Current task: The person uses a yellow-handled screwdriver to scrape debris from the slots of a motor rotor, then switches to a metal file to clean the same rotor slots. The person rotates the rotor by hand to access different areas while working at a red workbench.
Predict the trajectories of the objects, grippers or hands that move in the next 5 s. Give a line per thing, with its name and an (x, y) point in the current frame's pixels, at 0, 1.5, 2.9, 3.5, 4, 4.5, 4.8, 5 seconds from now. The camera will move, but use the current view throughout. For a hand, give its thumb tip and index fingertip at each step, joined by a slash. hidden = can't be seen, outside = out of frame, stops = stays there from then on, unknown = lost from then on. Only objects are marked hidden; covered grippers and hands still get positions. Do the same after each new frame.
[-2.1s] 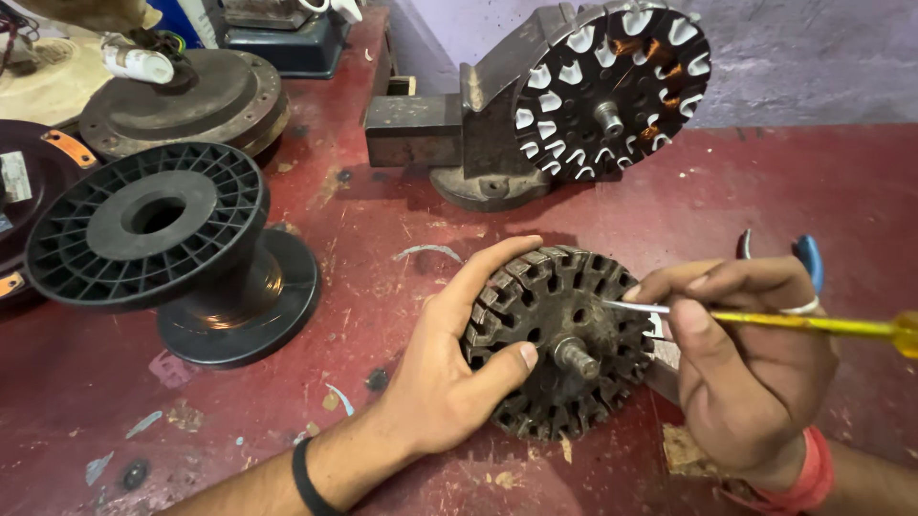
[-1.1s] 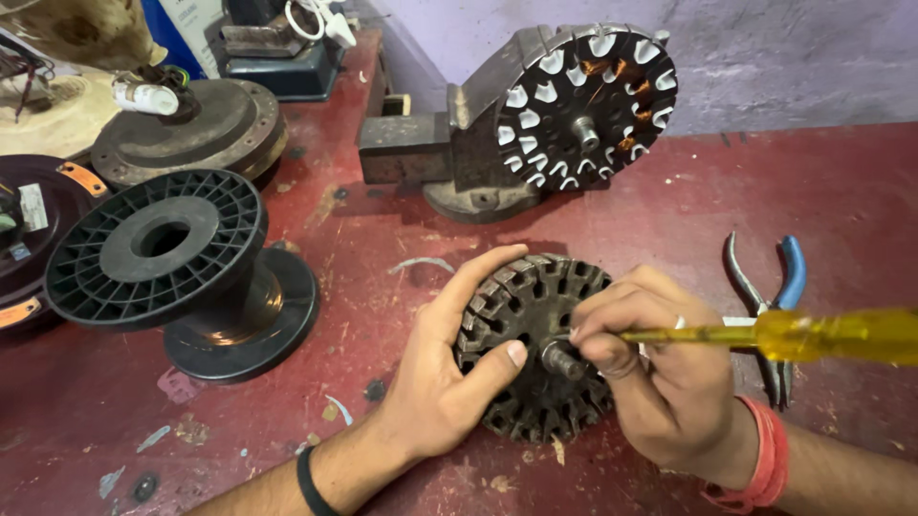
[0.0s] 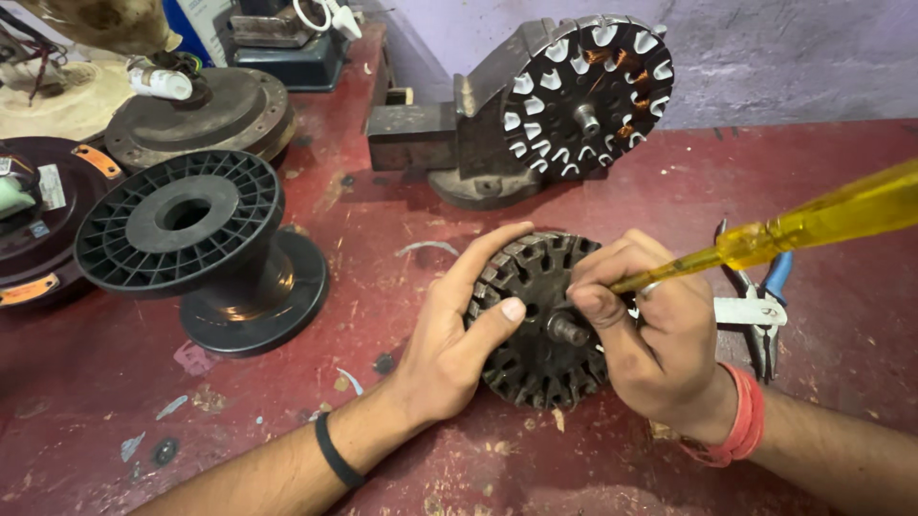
yellow-handled screwdriver: (717, 254) (699, 211) (738, 219) (767, 284) (766, 405) (733, 431) (747, 402) (745, 405)
left hand: (517, 308)/(530, 228) (520, 331)/(524, 233) (522, 333)/(527, 235) (524, 330)/(527, 230) (525, 317)/(518, 222) (515, 321)/(528, 234) (516, 318)/(524, 235) (523, 312)/(522, 236)
right hand: (570, 282)/(582, 287) (578, 263)/(576, 277) (584, 270)/(587, 292) (596, 288)/(589, 295) (629, 322)/(620, 310) (600, 351)/(597, 332) (604, 324)/(608, 309) (592, 326)/(604, 321)

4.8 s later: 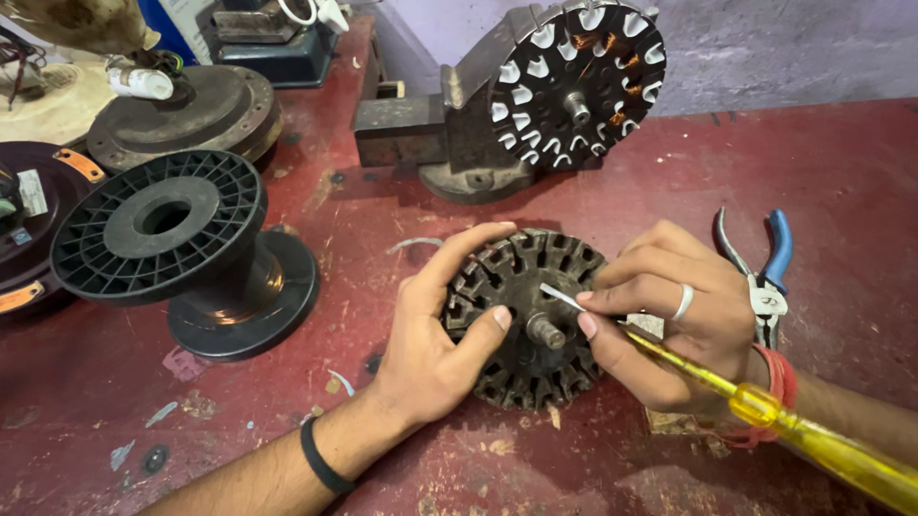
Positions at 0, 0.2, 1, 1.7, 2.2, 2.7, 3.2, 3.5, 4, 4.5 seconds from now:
dark slotted bare motor rotor: (528, 318) (525, 317) (528, 319) (530, 318) (534, 317) (546, 312) (544, 312) (541, 318) (551, 329) (547, 317)
yellow-handled screwdriver: (734, 394) (732, 397) (727, 404) (744, 382) (733, 394) (750, 360) (721, 336) (722, 320) (733, 99) (894, 262)
left hand: (501, 313)/(507, 229) (508, 306)/(505, 229) (509, 307)/(510, 232) (508, 308)/(511, 232) (508, 313)/(507, 217) (527, 319)/(523, 219) (533, 322)/(517, 216) (538, 337)/(530, 222) (535, 344)/(526, 232) (514, 307)/(498, 219)
right hand: (591, 317)/(593, 301) (578, 320)/(590, 315) (573, 328)/(586, 321) (574, 331)/(590, 320) (583, 314)/(596, 308) (581, 292)/(592, 294) (558, 291)/(567, 279) (566, 301)/(576, 285) (722, 206)/(668, 267) (754, 294)/(713, 305)

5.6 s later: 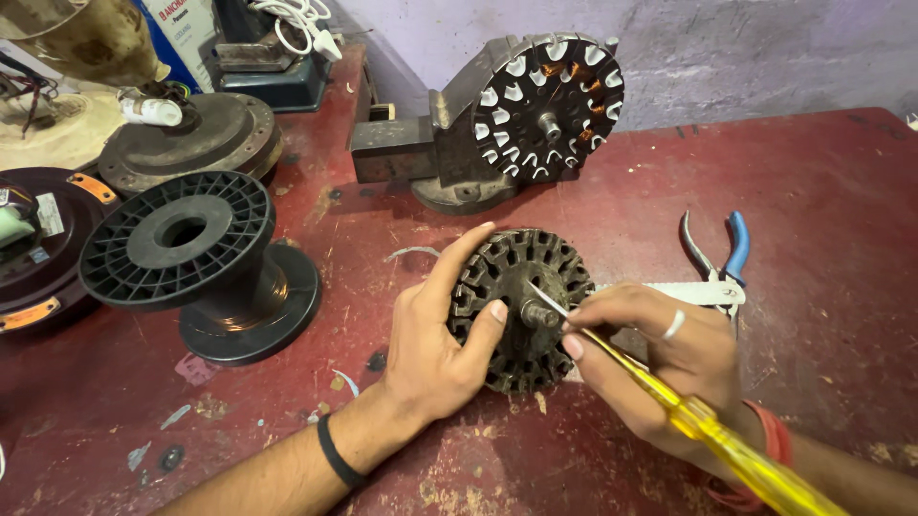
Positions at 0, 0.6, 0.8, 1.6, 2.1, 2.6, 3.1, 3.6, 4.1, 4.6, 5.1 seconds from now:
yellow-handled screwdriver: (678, 407) (683, 370) (672, 378) (677, 364) (687, 361) (704, 286) (680, 229) (659, 239) (705, 212) (724, 226) (691, 208)
left hand: (495, 305)/(487, 225) (503, 303)/(492, 234) (498, 302)/(485, 235) (490, 302)/(498, 236) (490, 302)/(500, 237) (491, 306)/(503, 235) (482, 306)/(505, 233) (483, 302)/(504, 233) (489, 313)/(477, 240) (511, 330)/(498, 227) (513, 325)/(500, 224)
right hand: (582, 340)/(582, 320) (579, 309)/(573, 298) (567, 323)/(568, 313) (573, 316)/(570, 309) (577, 327)/(573, 320) (586, 301)/(581, 298) (581, 282)/(579, 286) (560, 292)/(552, 288) (595, 246)/(589, 249) (606, 258)/(582, 242) (593, 265)/(583, 271)

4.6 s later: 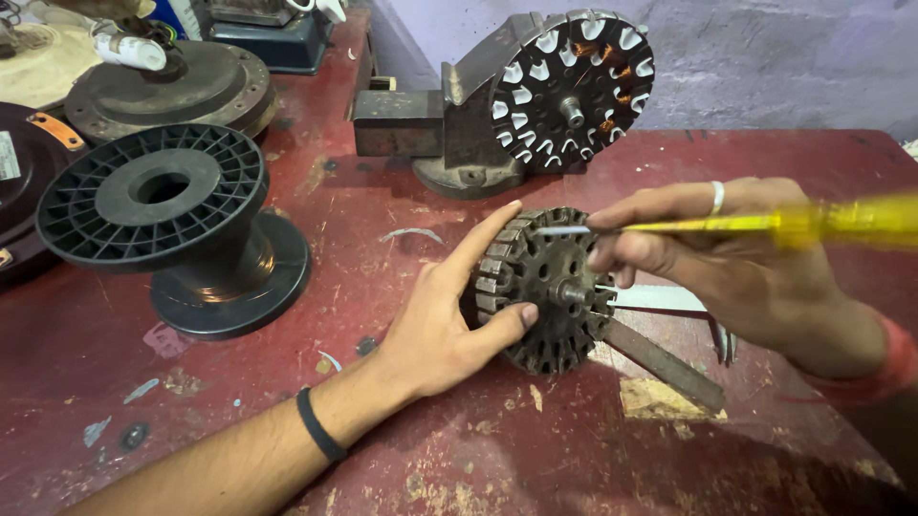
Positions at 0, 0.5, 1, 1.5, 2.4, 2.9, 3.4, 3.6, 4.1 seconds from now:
yellow-handled screwdriver: (772, 224) (733, 202) (691, 182) (711, 157) (719, 184) (702, 184) (683, 162) (662, 164) (687, 156)
right hand: (635, 249)/(609, 230) (618, 255)/(604, 261) (589, 245)/(586, 252) (624, 209)/(610, 229) (627, 230)/(612, 232) (620, 229)/(604, 236) (601, 226)/(583, 237) (593, 229)/(579, 246) (610, 212)/(598, 231)

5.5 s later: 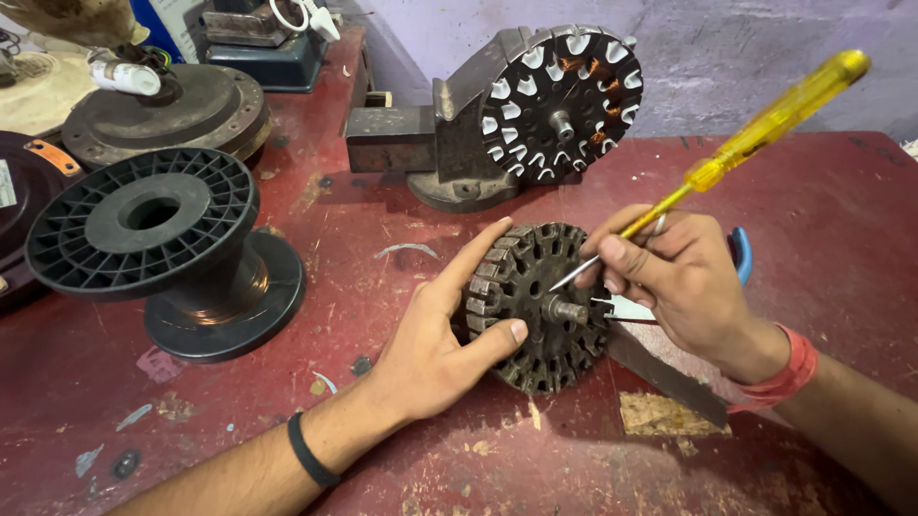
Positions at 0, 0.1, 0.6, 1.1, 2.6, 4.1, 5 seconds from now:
yellow-handled screwdriver: (691, 185) (693, 189) (689, 178) (697, 175) (698, 203) (669, 195) (697, 172)
left hand: (519, 329)/(510, 219) (518, 330)/(511, 220) (514, 331)/(509, 220) (511, 332)/(507, 222) (507, 330)/(505, 222) (505, 331)/(505, 223) (495, 283)/(510, 223)
right hand: (612, 242)/(593, 249) (609, 249)/(592, 250) (598, 254)/(584, 258) (597, 251)/(582, 257) (592, 251)/(583, 257) (581, 254)/(576, 263) (584, 241)/(580, 253)

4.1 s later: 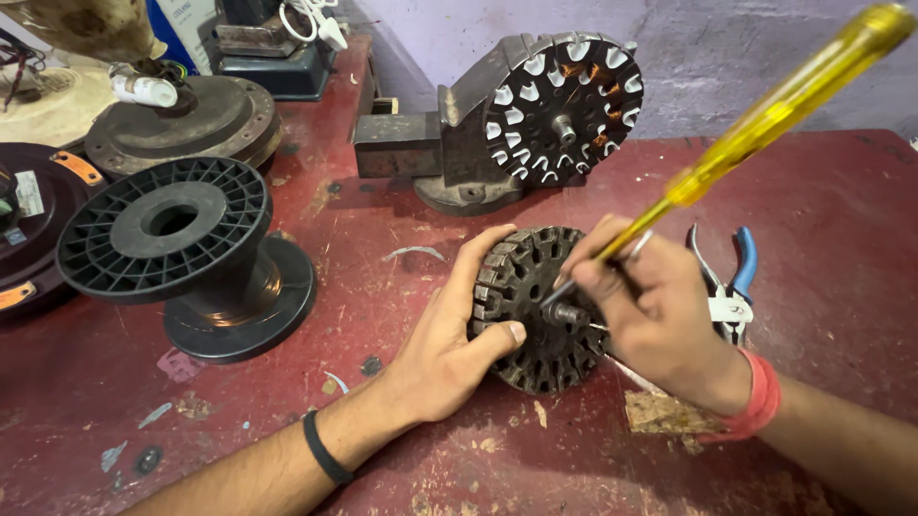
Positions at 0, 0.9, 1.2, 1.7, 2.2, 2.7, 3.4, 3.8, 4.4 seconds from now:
yellow-handled screwdriver: (671, 199) (698, 177) (707, 202) (714, 203) (700, 195) (778, 235) (643, 485) (653, 492) (652, 515)
left hand: (512, 334)/(511, 229) (501, 288)/(515, 229) (500, 293)/(516, 231) (491, 296)/(510, 235) (491, 292)/(509, 230) (490, 293)/(508, 231) (499, 287)/(505, 235) (495, 287)/(510, 222) (487, 287)/(514, 233)
right hand: (585, 258)/(581, 267) (588, 245)/(584, 258) (600, 251)/(596, 260) (602, 252)/(593, 259) (588, 259)/(583, 269) (621, 251)/(612, 258) (560, 401)/(563, 385) (562, 403)/(573, 387) (562, 420)/(575, 417)

